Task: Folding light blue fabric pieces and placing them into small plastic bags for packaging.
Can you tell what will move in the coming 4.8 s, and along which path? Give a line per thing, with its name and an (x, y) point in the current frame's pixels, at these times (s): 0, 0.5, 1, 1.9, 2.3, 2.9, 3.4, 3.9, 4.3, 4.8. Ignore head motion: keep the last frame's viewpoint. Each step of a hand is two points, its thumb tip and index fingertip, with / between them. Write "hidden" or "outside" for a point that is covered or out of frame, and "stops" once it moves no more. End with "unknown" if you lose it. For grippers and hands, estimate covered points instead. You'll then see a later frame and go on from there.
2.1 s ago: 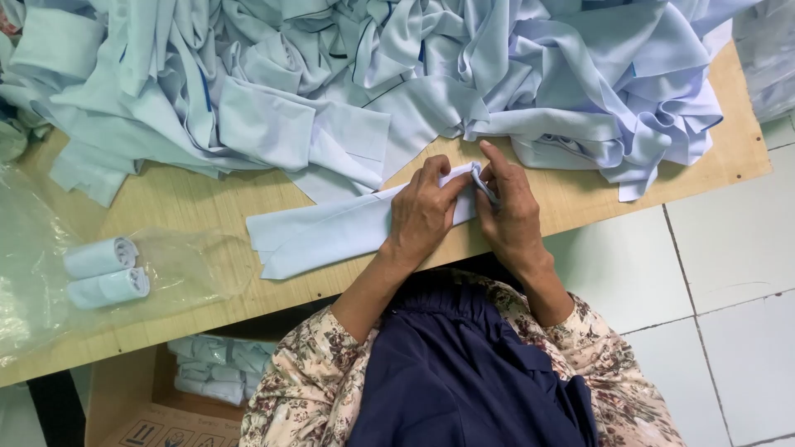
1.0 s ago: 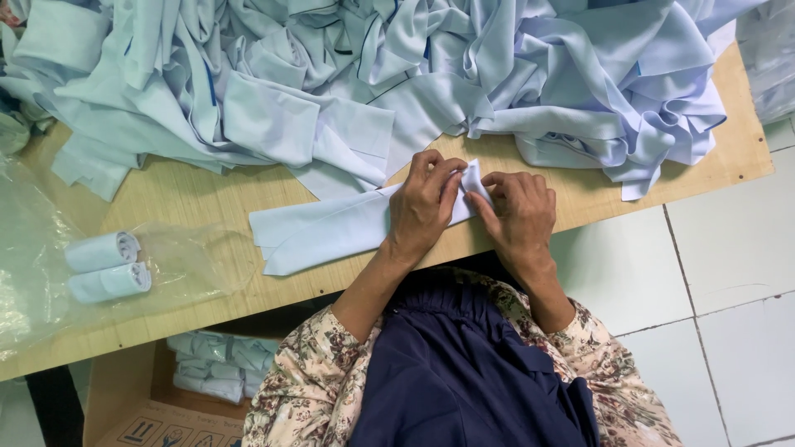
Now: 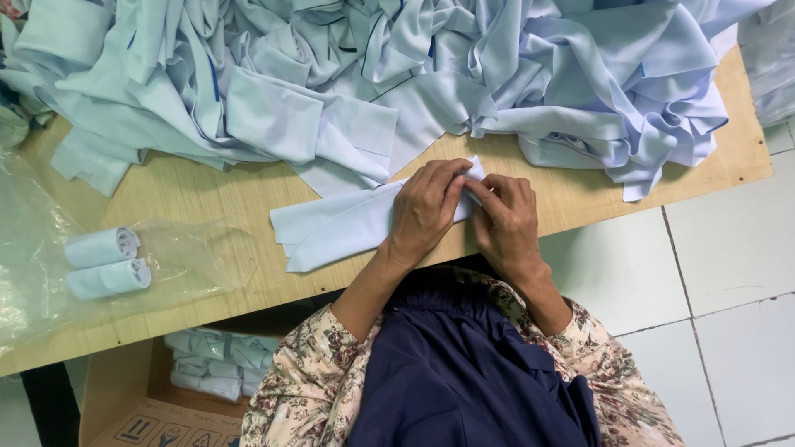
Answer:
light blue fabric strip: (376, 219) (377, 218) (390, 216) (399, 211) (387, 215) (387, 215) (392, 214) (408, 210) stops
left hand: (463, 176)/(472, 159) (458, 176)/(462, 160) (452, 176)/(466, 155) (369, 204)/(373, 193) (354, 239)/(345, 236) (346, 217)/(348, 212) (367, 212)/(380, 210) (405, 209)/(390, 205) (405, 207)/(417, 198) (402, 207)/(419, 183)
right hand: (479, 201)/(466, 182) (473, 194)/(489, 178) (486, 180)/(496, 171) (464, 194)/(460, 182) (464, 194)/(457, 185) (462, 193)/(454, 182) (463, 194)/(454, 181) (457, 199)/(436, 169) (434, 211)/(422, 175) (431, 203)/(428, 169)

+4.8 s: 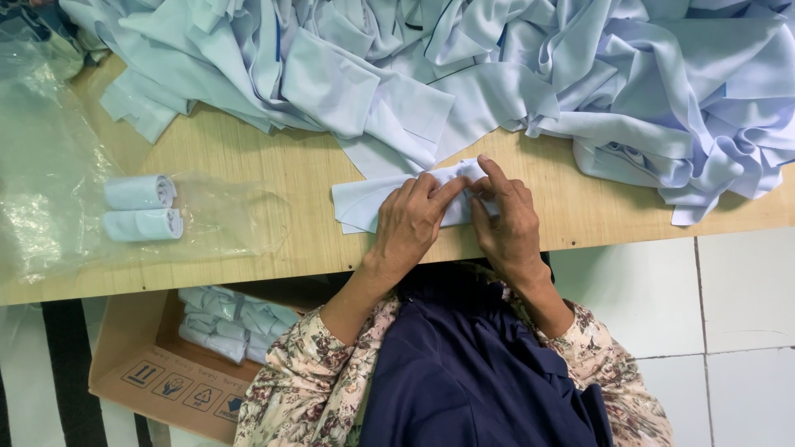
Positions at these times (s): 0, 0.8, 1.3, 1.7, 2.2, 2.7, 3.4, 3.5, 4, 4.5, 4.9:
light blue fabric strip: (455, 202) (487, 201) (480, 205) (481, 206) (487, 199) (475, 199) (475, 206) (473, 208) (462, 213) (457, 216) (448, 218)
left hand: (444, 197)/(467, 174) (483, 210)/(490, 183) (484, 192)/(479, 166) (476, 191)/(476, 169) (469, 208)/(472, 170) (466, 201)/(470, 182) (459, 207)/(461, 186) (455, 209)/(458, 189) (449, 207)/(449, 190) (435, 204)/(439, 192) (433, 204)/(428, 196)
right hand: (475, 197)/(483, 160) (511, 194)/(513, 158) (486, 214)/(493, 177) (487, 211)/(505, 185) (509, 191)/(519, 171) (478, 206)/(475, 190) (478, 208)/(491, 186) (483, 202)/(491, 181) (469, 219)/(464, 202) (464, 222)/(476, 201) (460, 221)/(458, 215)

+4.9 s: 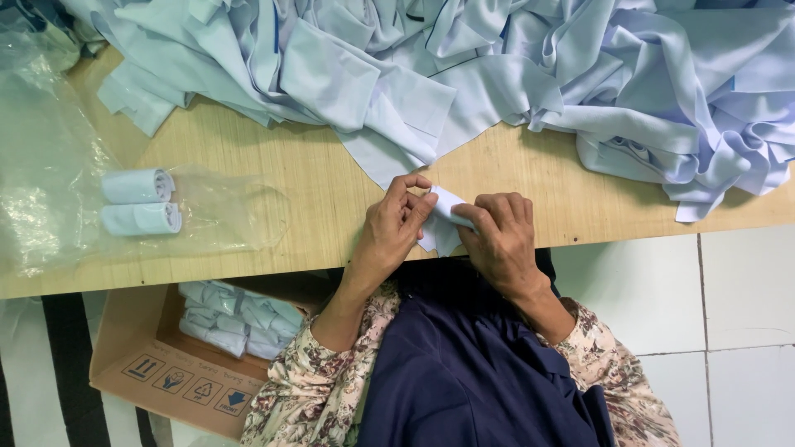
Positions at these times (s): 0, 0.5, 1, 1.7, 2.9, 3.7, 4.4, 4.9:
light blue fabric strip: (447, 211) (439, 212) (439, 219) (402, 225) (264, 202) (284, 227) (241, 235) (216, 215)
small clear plastic bag with fabric rolls: (188, 207) (188, 207) (188, 207) (188, 207) (205, 211) (238, 218) (240, 210) (212, 196)
left hand: (432, 197)/(427, 188) (426, 200)/(419, 187) (418, 218)/(423, 191) (374, 253)/(368, 224) (247, 243)/(239, 233) (258, 261)/(214, 239) (280, 244)/(240, 217) (252, 214)/(218, 193)
right hand: (459, 214)/(457, 207) (448, 230)/(446, 218) (446, 231)/(449, 206) (402, 240)/(385, 230) (248, 222)/(261, 217) (267, 253)/(270, 229) (283, 225)/(277, 190) (372, 150)/(356, 131)

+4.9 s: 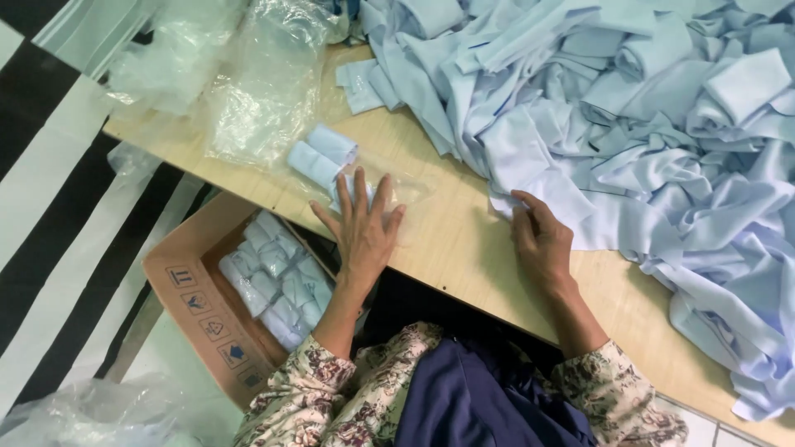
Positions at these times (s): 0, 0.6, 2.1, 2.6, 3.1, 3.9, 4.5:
heap of light blue fabric pieces: (609, 106) (664, 113) (687, 97) (696, 94) (682, 100) (669, 101) (663, 89)
left hand: (403, 207)/(388, 179) (548, 200)/(565, 176) (564, 196)/(579, 165) (563, 187)/(577, 161) (528, 140)/(526, 96) (512, 144)/(533, 125) (514, 145)/(521, 112)
right hand: (519, 213)/(516, 194) (618, 175)/(651, 153) (708, 171)/(729, 148) (651, 115)/(650, 96) (563, 125)/(564, 114) (603, 58)/(632, 6) (586, 148)/(593, 145)

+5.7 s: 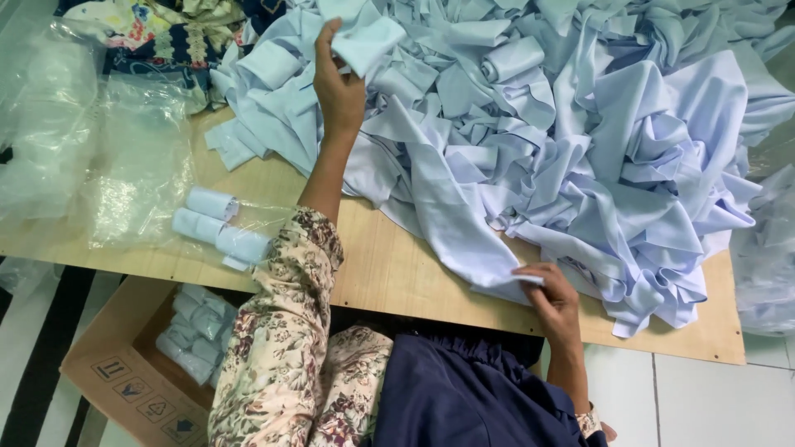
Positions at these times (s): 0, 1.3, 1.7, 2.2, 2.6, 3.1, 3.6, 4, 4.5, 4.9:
wide light blue fabric piece with curved edge: (453, 223) (399, 263) (405, 263) (408, 266) (408, 265) (407, 264) (403, 267) (424, 276) (425, 274) (428, 268)
heap of light blue fabric pieces: (509, 112) (509, 112) (483, 151) (484, 144) (483, 143) (479, 150) (474, 161) stops
left hand: (354, 62)/(338, 23) (326, 259)/(326, 242) (354, 246)/(354, 232) (350, 247)/(353, 235) (349, 246)/(353, 234) (352, 247)/(354, 234) (340, 252)/(343, 241) (339, 255)/(345, 243) (329, 263)/(334, 250) (338, 240)/(343, 229)
right hand: (525, 282)/(517, 272) (520, 275)/(510, 270) (466, 233)/(448, 229) (495, 113)/(470, 108) (470, 149)/(465, 133) (462, 232)/(449, 207) (507, 293)/(507, 280) (526, 356)/(537, 363) (513, 270)/(519, 258) (530, 238)/(532, 238)

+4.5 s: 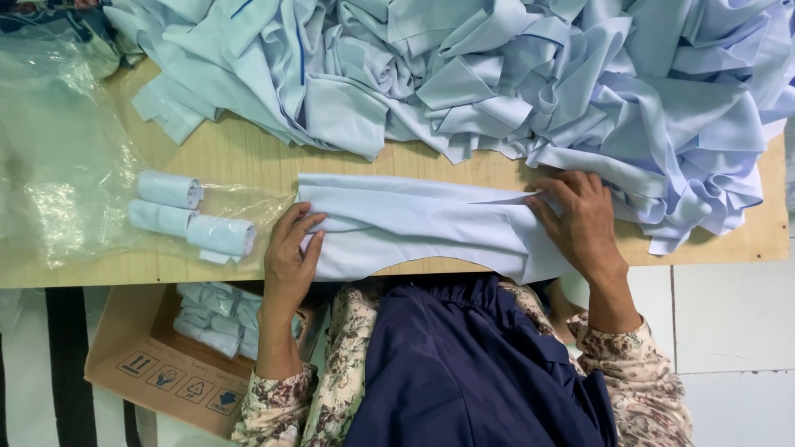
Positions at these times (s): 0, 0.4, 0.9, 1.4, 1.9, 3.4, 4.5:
wide light blue fabric piece with curved edge: (432, 223) (435, 219) (437, 216) (431, 205) (437, 201) (431, 213) (426, 181)
left hand: (321, 232)/(323, 215) (325, 205)/(328, 192) (308, 187)/(303, 188) (340, 207)/(344, 197) (371, 178)/(366, 153) (313, 181)/(297, 161) (315, 171)/(317, 165)
right hand: (531, 199)/(537, 185) (551, 162)/(553, 161) (563, 159)/(559, 134) (529, 196)/(531, 185) (507, 254)/(505, 235) (538, 170)/(548, 135) (546, 144)/(544, 136)

